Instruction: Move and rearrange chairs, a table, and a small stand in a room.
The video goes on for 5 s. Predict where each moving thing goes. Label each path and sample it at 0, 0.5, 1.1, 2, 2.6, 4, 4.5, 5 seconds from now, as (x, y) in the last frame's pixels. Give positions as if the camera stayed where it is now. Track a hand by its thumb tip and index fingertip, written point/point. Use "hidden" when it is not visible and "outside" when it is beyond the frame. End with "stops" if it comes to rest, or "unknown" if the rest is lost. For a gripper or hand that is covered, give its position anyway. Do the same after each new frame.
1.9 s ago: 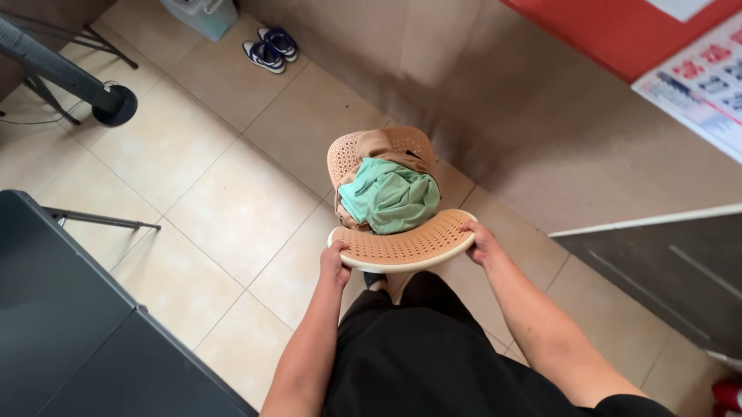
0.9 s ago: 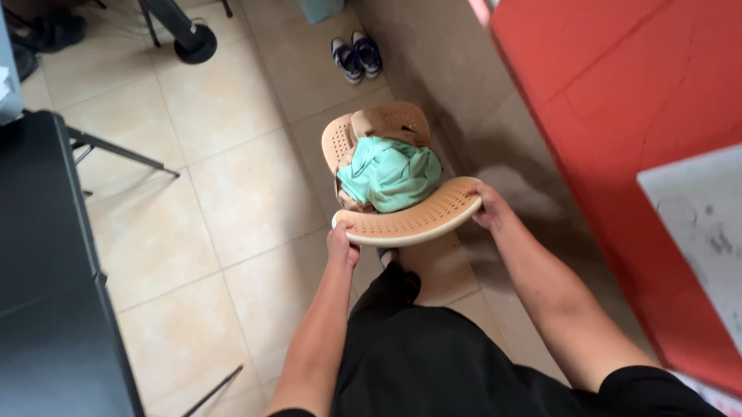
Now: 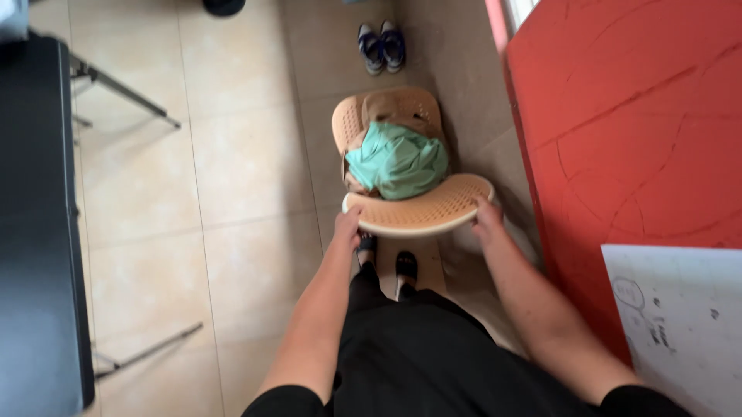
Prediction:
white-framed tan chair with clothes: (402, 174) (374, 175) (374, 175) hidden hidden hidden hidden hidden
left hand: (359, 205)/(360, 207) (336, 281)/(350, 287) outside outside outside outside outside outside
right hand: (473, 195)/(472, 195) (396, 256)/(389, 265) outside outside outside outside outside outside

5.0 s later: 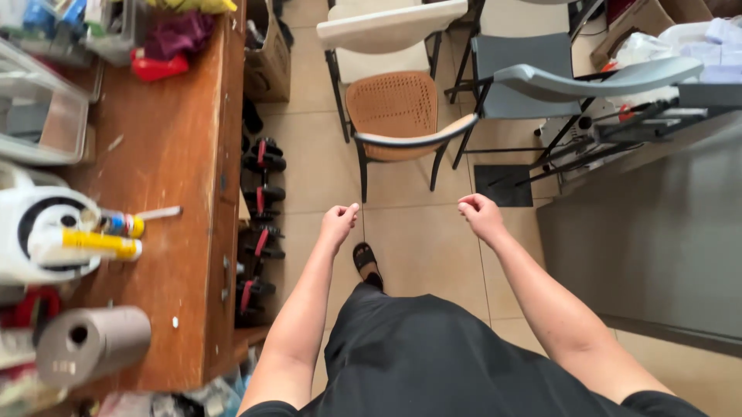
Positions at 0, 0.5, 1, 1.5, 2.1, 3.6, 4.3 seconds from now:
black-framed tan woven chair: (400, 118) (390, 119) (412, 131) (404, 162) (402, 222) outside outside
left hand: (356, 206)/(354, 216) (359, 161)/(350, 181) (353, 178)/(348, 187) (347, 218)/(344, 227) (347, 248)/(336, 258) (521, 332)/(504, 316) outside
right hand: (461, 206)/(459, 205) (459, 159)/(466, 158) (459, 179)/(460, 186) (443, 207)/(443, 216) (447, 241)/(454, 250) outside outside

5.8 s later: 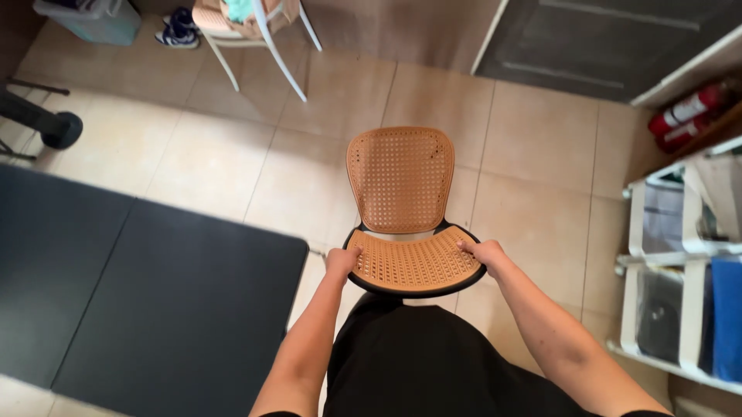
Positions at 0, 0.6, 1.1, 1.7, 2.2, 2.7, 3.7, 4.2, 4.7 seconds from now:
black-framed tan woven chair: (406, 214) (406, 69) (380, 1) outside outside outside outside stops
left hand: (360, 250)/(348, 260) (372, 128)/(362, 145) (366, 73)/(367, 90) (363, 31)/(367, 51) (368, 22)/(374, 41) (367, 18)/(374, 32) (360, 17)/(372, 29) (411, 118)/(415, 125) (433, 196)/(433, 196)
right hand: (457, 245)/(465, 255) (456, 103)/(465, 114) (433, 26)/(443, 35) outside outside outside outside (374, 49)/(367, 56) (367, 152)/(362, 159)

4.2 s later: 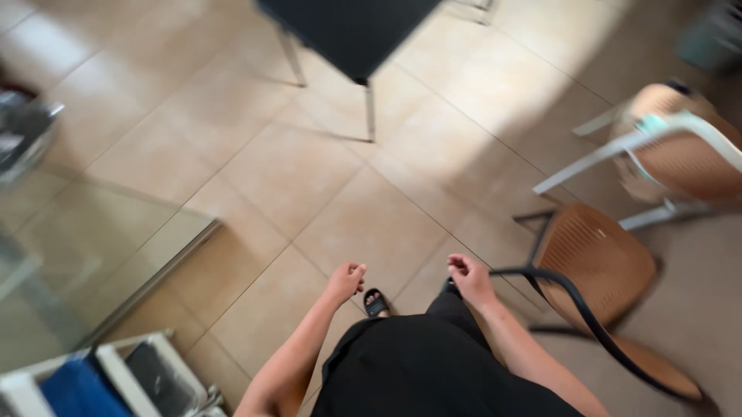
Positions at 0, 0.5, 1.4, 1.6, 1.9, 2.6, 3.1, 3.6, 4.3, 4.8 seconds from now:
left hand: (364, 266)/(361, 270) (279, 237)/(285, 242) (157, 144)/(168, 153) (138, 97)/(147, 107) (133, 58)/(142, 68) (97, 35)/(106, 43) outside outside outside outside
right hand: (450, 266)/(449, 258) (354, 205)/(354, 201) (202, 82)/(205, 82) (213, 66)/(215, 66) (224, 54)/(226, 57) outside outside outside outside outside

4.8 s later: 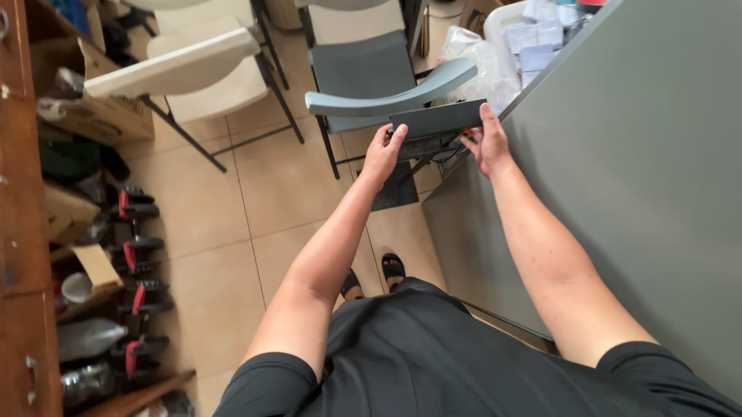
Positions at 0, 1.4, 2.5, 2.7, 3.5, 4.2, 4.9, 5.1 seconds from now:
black metal stand with square base: (420, 145) outside outside outside outside outside hidden hidden
left hand: (403, 127)/(395, 124) outside outside outside outside unknown
right hand: (487, 106)/(478, 107) outside outside outside outside outside unknown

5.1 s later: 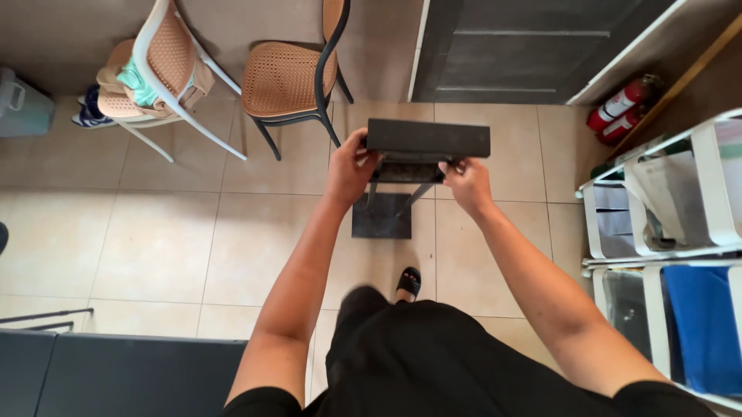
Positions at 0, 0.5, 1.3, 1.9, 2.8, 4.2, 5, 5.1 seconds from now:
black-framed tan woven chair: (296, 81) (296, 81) (296, 81) (296, 81) (296, 81) (299, 42) (274, 87) (271, 90)
black metal stand with square base: (406, 173) outside outside outside outside stops
left hand: (378, 152)/(377, 131) (375, 38)/(370, 17) outside outside outside (334, 80)/(333, 75) (334, 77)/(317, 73) (331, 77)/(314, 74)
right hand: (443, 166)/(445, 162) (430, 50)/(432, 50) outside outside (408, 1)/outside (336, 62)/(339, 68) (310, 58)/(308, 58) (301, 49)/(296, 45)

